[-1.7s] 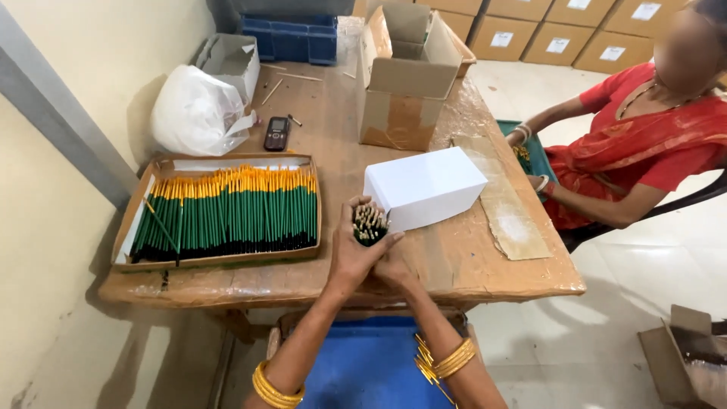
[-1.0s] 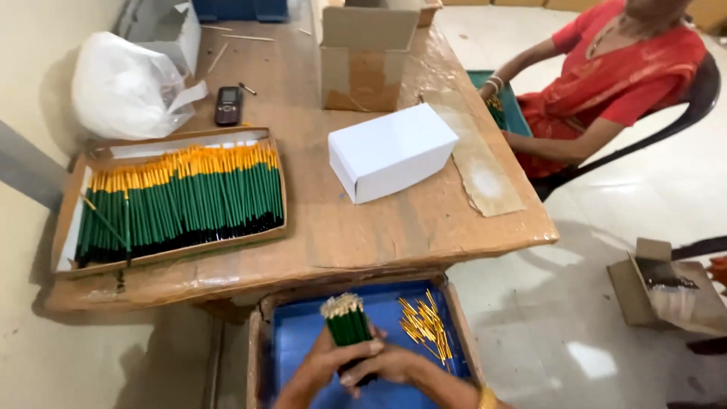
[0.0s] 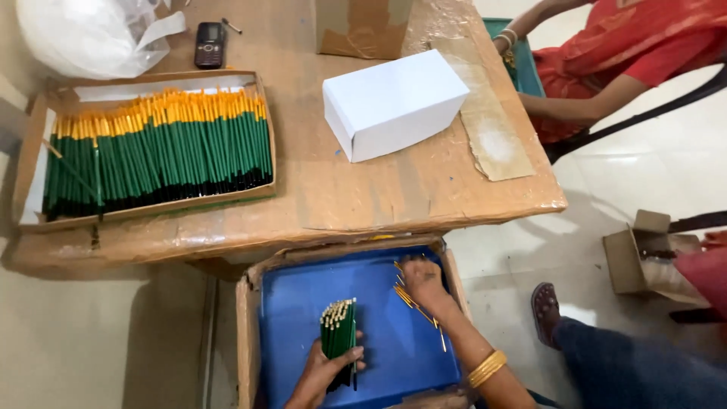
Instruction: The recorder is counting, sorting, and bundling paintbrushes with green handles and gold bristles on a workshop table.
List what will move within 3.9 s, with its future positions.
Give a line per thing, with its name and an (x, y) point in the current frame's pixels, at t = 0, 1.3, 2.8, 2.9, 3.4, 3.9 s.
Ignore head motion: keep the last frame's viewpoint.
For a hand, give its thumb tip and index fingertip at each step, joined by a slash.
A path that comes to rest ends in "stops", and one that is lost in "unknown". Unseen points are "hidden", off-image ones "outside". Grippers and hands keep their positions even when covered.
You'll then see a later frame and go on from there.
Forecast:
bundle of green brush handles: (337, 335) (343, 350) (326, 337) (322, 337) (339, 316) (342, 321)
left hand: (359, 349)/(358, 337) (338, 363)/(336, 342) (344, 350)/(338, 349) (341, 350)/(338, 347) (361, 328)/(361, 321) (363, 334)/(364, 330)
right hand: (407, 269)/(406, 261) (393, 295)/(396, 295) (405, 265)/(407, 265) (404, 274)/(406, 270) (400, 277)/(398, 278) (397, 294)/(397, 297)

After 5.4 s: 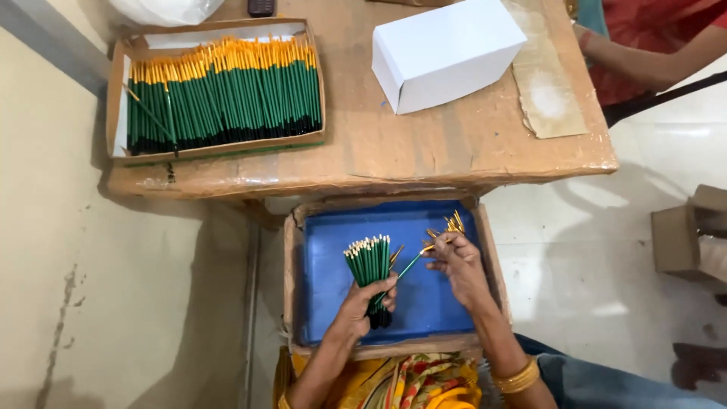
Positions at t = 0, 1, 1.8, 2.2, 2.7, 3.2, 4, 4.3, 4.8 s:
bundle of green brush handles: (370, 269) (361, 282) (372, 282) (364, 294) (349, 284) (362, 280) (350, 287) (354, 280) (367, 282)
green paintbrush with gold tip: (404, 270) (374, 329) stops
green paintbrush with gold tip: hidden hidden hidden hidden hidden (394, 284) (368, 278) hidden hidden
left hand: (392, 280)/(393, 277) (376, 296)/(371, 295) (395, 300)/(390, 290) (367, 307)/(358, 292) (364, 301)/(355, 289) (384, 291)/(387, 289) (364, 304)/(352, 287) (378, 295)/(377, 286) (389, 296)/(390, 289)
right hand: (442, 243)/(438, 241) (447, 235)/(439, 228) (417, 261)/(418, 264) (394, 282)/(380, 268) (431, 236)/(435, 232) (422, 254)/(417, 254) (440, 245)/(439, 237) (427, 251)/(428, 245) (423, 260)/(421, 264)

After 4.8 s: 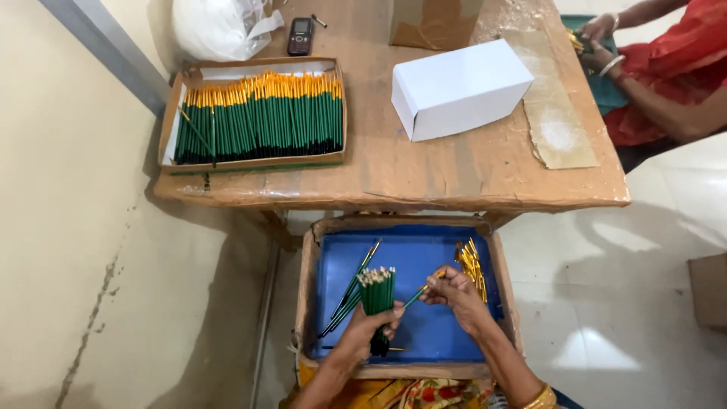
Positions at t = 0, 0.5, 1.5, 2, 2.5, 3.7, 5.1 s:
bundle of green brush handles: (377, 298) (365, 310) (385, 316) (380, 292) (393, 286) (383, 290) (374, 287)
green paintbrush with gold tip: (411, 300) (388, 315) hidden hidden hidden hidden hidden
green paintbrush with gold tip: hidden hidden hidden (395, 297) (417, 292) hidden hidden
left hand: (397, 312)/(399, 306) (381, 329)/(379, 323) (388, 324)/(384, 309) (396, 302)/(393, 299) (408, 298)/(410, 298) (402, 301)/(408, 299) (392, 296)/(397, 294)
right hand: (432, 280)/(430, 285) (452, 279)/(449, 272) (442, 275)/(450, 275) (458, 252)/(456, 245) (442, 268)/(441, 272) (437, 267)/(435, 268) (428, 267)/(428, 269)

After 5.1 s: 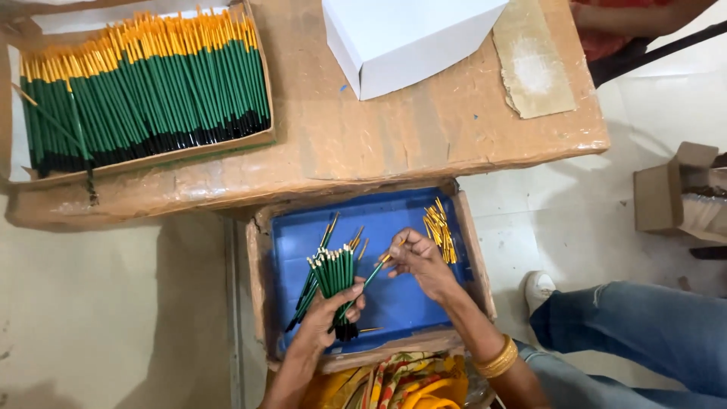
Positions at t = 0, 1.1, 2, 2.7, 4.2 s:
bundle of green brush handles: (335, 277) (336, 278) (368, 263) (372, 268) (357, 276)
left hand: (357, 287)/(362, 281) (355, 287)/(352, 287) (388, 278)/(390, 270) (396, 281)/(397, 274) (383, 290)/(381, 283)
right hand: (395, 248)/(395, 249) (430, 214)/(429, 209) (435, 233)/(429, 234) (431, 249)/(426, 253) (409, 252)/(407, 254)

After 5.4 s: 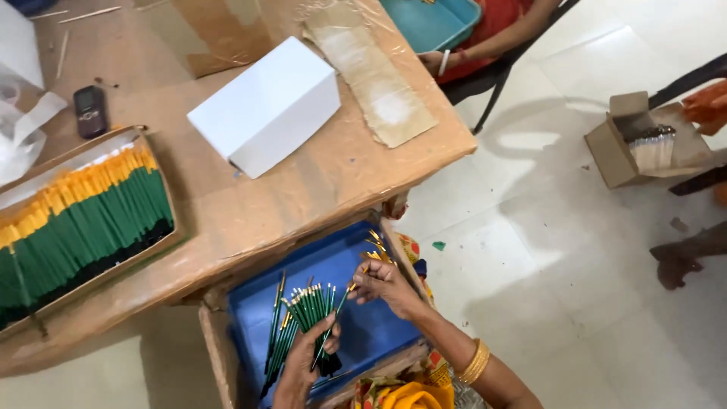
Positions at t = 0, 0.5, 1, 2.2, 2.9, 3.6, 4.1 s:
bundle of green brush handles: (314, 315) (320, 314) (331, 329) (308, 324) (328, 321) (295, 329) (314, 333)
green paintbrush with gold tip: (336, 314) (346, 315) (352, 321) hidden hidden hidden hidden
green paintbrush with gold tip: hidden hidden hidden (330, 321) (344, 302) hidden hidden
left hand: (332, 317)/(332, 318) (340, 321)/(341, 319) (347, 335)/(345, 335) (326, 330)/(329, 321) (337, 332)/(328, 322) (311, 333)/(319, 321) (330, 336)/(329, 337)
right hand: (358, 276)/(357, 279) (368, 274)/(368, 279) (363, 293)/(366, 297) (368, 264)/(367, 259) (350, 288)/(352, 289) (344, 277)/(343, 277) (340, 294)/(346, 295)

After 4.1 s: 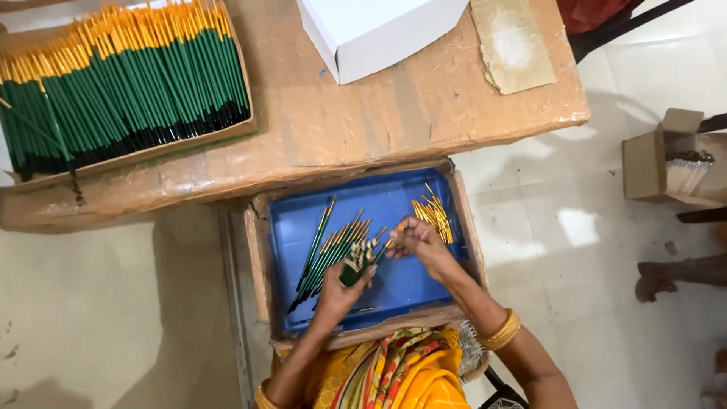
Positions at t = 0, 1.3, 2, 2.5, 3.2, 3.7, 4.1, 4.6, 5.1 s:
bundle of green brush handles: (356, 265) (357, 270) (338, 253) (342, 262) (330, 281) (327, 259) (332, 263) (336, 288) (347, 276)
green paintbrush with gold tip: hidden hidden (371, 240) (373, 260) hidden hidden hidden hidden hidden
left hand: (372, 272)/(368, 272) (368, 275)/(365, 270) (359, 267)/(358, 257) (361, 268)/(366, 262) (342, 288)/(342, 285) (346, 269)/(351, 261) (351, 273)/(356, 266) (345, 296)/(339, 290) (341, 293)/(333, 276)
right hand: (393, 234)/(396, 236) (390, 237)/(389, 242) (412, 203)/(412, 203) (396, 228)/(399, 230) (420, 202)/(425, 196) (390, 222)/(387, 224) (383, 239)/(384, 240) (419, 216)/(420, 215) (422, 216)/(423, 208)

